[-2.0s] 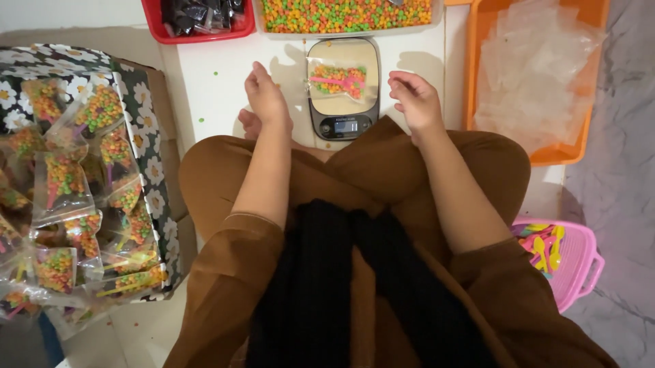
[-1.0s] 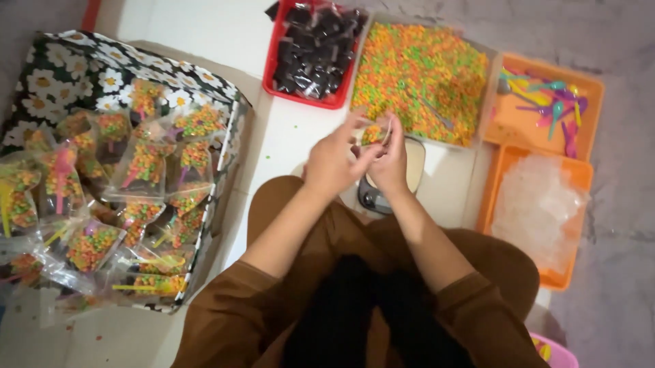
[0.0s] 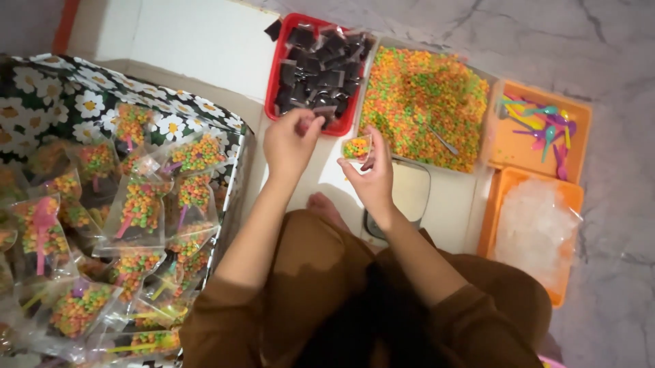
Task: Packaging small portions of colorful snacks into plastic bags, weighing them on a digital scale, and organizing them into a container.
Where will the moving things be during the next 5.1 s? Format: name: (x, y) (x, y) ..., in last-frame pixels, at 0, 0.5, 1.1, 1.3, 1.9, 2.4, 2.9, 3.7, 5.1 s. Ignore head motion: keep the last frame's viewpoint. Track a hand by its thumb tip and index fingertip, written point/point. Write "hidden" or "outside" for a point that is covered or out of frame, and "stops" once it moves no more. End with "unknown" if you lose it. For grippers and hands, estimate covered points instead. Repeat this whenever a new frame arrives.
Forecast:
clear snack bag with pink spoon: (356, 149) (450, 266) outside outside outside outside outside outside outside
small black sachet: (323, 114) (412, 216) (485, 328) hidden hidden hidden hidden hidden hidden
left hand: (321, 124)/(313, 121) (405, 224)/(403, 218) (481, 356)/(493, 315) outside/(512, 364) outside outside outside outside (311, 285)/(304, 279)
right hand: (339, 161)/(371, 126) (387, 223)/(423, 190) (448, 312)/(499, 301) (509, 367)/(517, 335) outside outside outside/(480, 367) (447, 331)/(447, 327) (588, 358)/(582, 348)

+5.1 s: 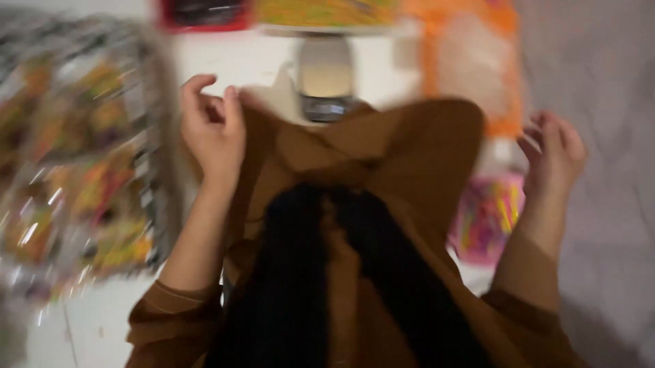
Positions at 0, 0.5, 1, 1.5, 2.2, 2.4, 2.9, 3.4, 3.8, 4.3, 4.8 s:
pink plastic basket: (489, 218) (525, 242) (552, 229) (588, 14) outside outside outside outside (580, 71) (510, 208) (502, 239)
left hand: (229, 93)/(213, 80) (539, 207)/(530, 186) (529, 188)/(516, 183) (504, 38)/(489, 20) (468, 25)/(458, 30) (474, 24)/(466, 29) (468, 24)/(459, 21) (464, 16)/(453, 13) (503, 22)/(499, 22) (468, 64)/(467, 57) (442, 84)/(441, 80)
right hand: (553, 122)/(548, 117) (553, 270)/(579, 288) (573, 274)/(573, 269) outside/(644, 38) outside outside (575, 19)/(574, 26) (542, 46)/(550, 48) (586, 135)/(591, 125) (519, 254)/(522, 236) (516, 272)/(514, 277)

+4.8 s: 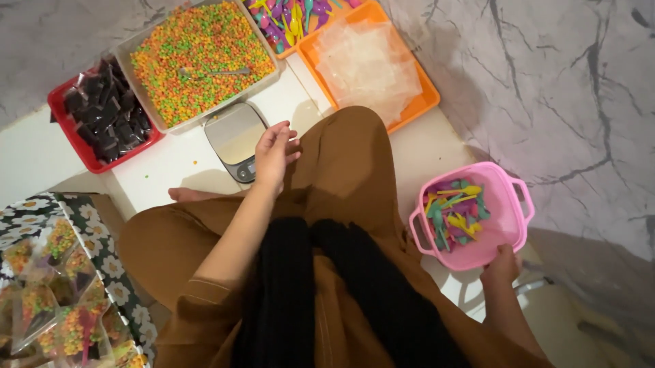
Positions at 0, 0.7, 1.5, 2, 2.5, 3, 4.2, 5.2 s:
pink plastic basket: (472, 216) (481, 202) (481, 202) (481, 202) (481, 202) (481, 202) (481, 202) hidden
clear snack bag with purple spoon: hidden (375, 94) (307, 110) (229, 174) (238, 208) (256, 194) (230, 73) (166, 111)
small purple plastic spoon: hidden hidden hidden hidden hidden hidden (295, 27) (168, 119)
metal spoon: (216, 73) (216, 73) (216, 73) (216, 73) (216, 73) (216, 73) (216, 73) (242, 84)
left hand: (284, 129)/(288, 124) (302, 115)/(305, 113) (313, 128)/(308, 105) (243, 176)/(238, 185) (274, 213)/(251, 168) (275, 234)/(233, 164) (253, 78)/(214, 57) (186, 108)/(154, 100)
right hand: (504, 242)/(508, 247) (377, 93)/(387, 91) (325, 108)/(325, 98) (259, 173)/(253, 170) (261, 210)/(259, 197) (265, 208)/(249, 176) (291, 46)/(294, 42) (262, 89)/(264, 81)

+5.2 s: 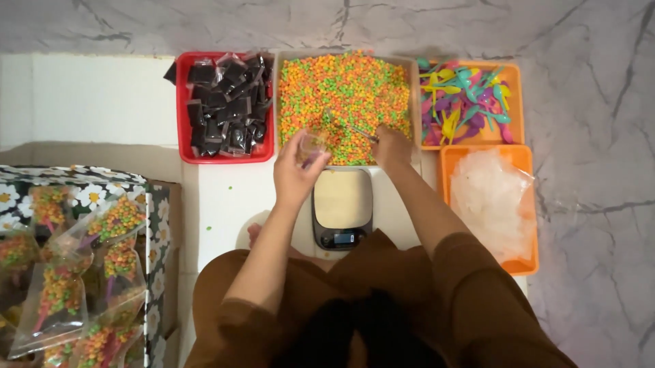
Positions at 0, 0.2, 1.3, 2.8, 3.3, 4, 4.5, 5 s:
clear snack bag with purple spoon: (311, 147) (301, 138) (313, 140) (308, 138) (316, 143) (308, 142) (317, 142) (313, 138)
small purple plastic spoon: (308, 156) (301, 148) hidden (308, 138) (309, 138) (311, 140) hidden hidden
metal spoon: (363, 134) (358, 124) (347, 121) (365, 127) (375, 121) (362, 134) (373, 117) (374, 132)
left hand: (333, 156)/(306, 130) (325, 146)/(290, 122) (336, 151)/(295, 119) (336, 146)/(290, 119) (339, 153)/(300, 124) (334, 148)/(295, 123) (336, 154)/(302, 125) (338, 152)/(304, 113)
right hand: (375, 146)/(379, 138) (374, 138)/(376, 129) (364, 117)/(353, 124) (378, 126)/(366, 132) (391, 116)/(381, 115) (375, 132)/(366, 130) (394, 111)/(383, 112) (389, 139)/(392, 132)

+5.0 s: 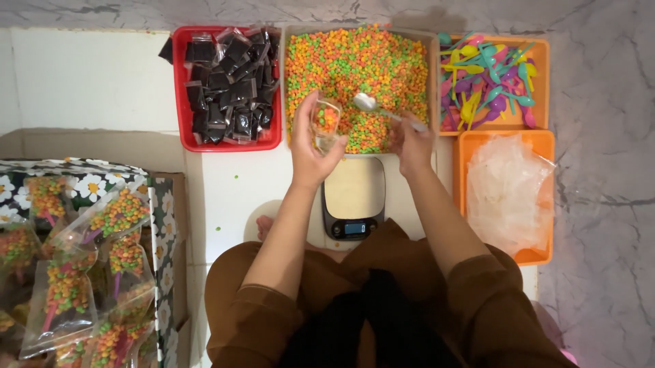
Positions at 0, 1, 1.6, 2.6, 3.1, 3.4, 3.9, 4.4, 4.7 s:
clear snack bag with purple spoon: (326, 121) (420, 282) (401, 262) (342, 181) (342, 181) (345, 187) (307, 185) (266, 158) (282, 154)
small purple plastic spoon: hidden hidden hidden (345, 175) (345, 175) (347, 179) (316, 194) (276, 166) (291, 165)
metal spoon: (389, 112) (360, 100) stops
small black sachet: hidden hidden hidden hidden hidden hidden hidden (230, 97) (225, 113)
left hand: (353, 138)/(318, 92) (451, 322)/(433, 250) (411, 289)/(411, 247) (314, 168)/(287, 160) (284, 169)/(275, 165) (323, 180)/(315, 178) (303, 187)/(280, 158) (252, 111)/(230, 94) (229, 112)/(227, 108)
right hand: (405, 120)/(407, 112) (433, 268)/(432, 263) (421, 250)/(420, 250) (407, 187)/(404, 178) (407, 189)/(403, 180) (395, 195)/(397, 185) (299, 186)/(323, 142) (266, 170)/(284, 128) (279, 171)/(299, 130)

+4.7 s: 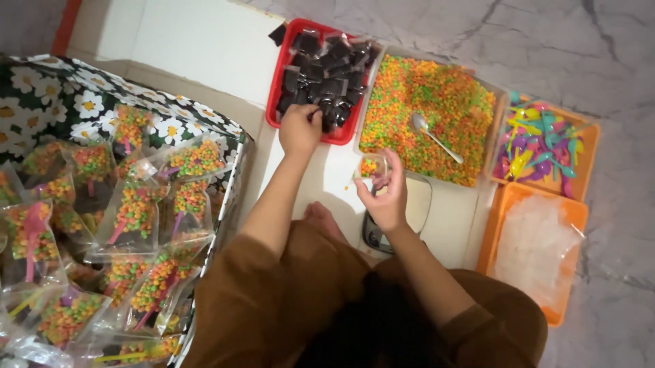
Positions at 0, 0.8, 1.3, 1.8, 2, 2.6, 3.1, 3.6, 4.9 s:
clear snack bag with purple spoon: (372, 167) (453, 302) outside outside outside outside outside outside (114, 250)
small purple plastic spoon: (378, 179) (446, 286) outside outside outside outside outside outside hidden
small black sachet: (314, 116) (441, 272) (487, 340) outside hidden hidden hidden hidden hidden
left hand: (319, 116)/(318, 111) (439, 277)/(428, 262) outside/(471, 337) outside outside outside outside (412, 351)/(415, 346) (157, 215)/(115, 198)
right hand: (356, 181)/(388, 150) (418, 275)/(456, 255) (454, 341)/(513, 331) outside/(501, 363) outside outside (483, 361)/(487, 360) (469, 313)/(471, 299) (500, 256)/(506, 253)

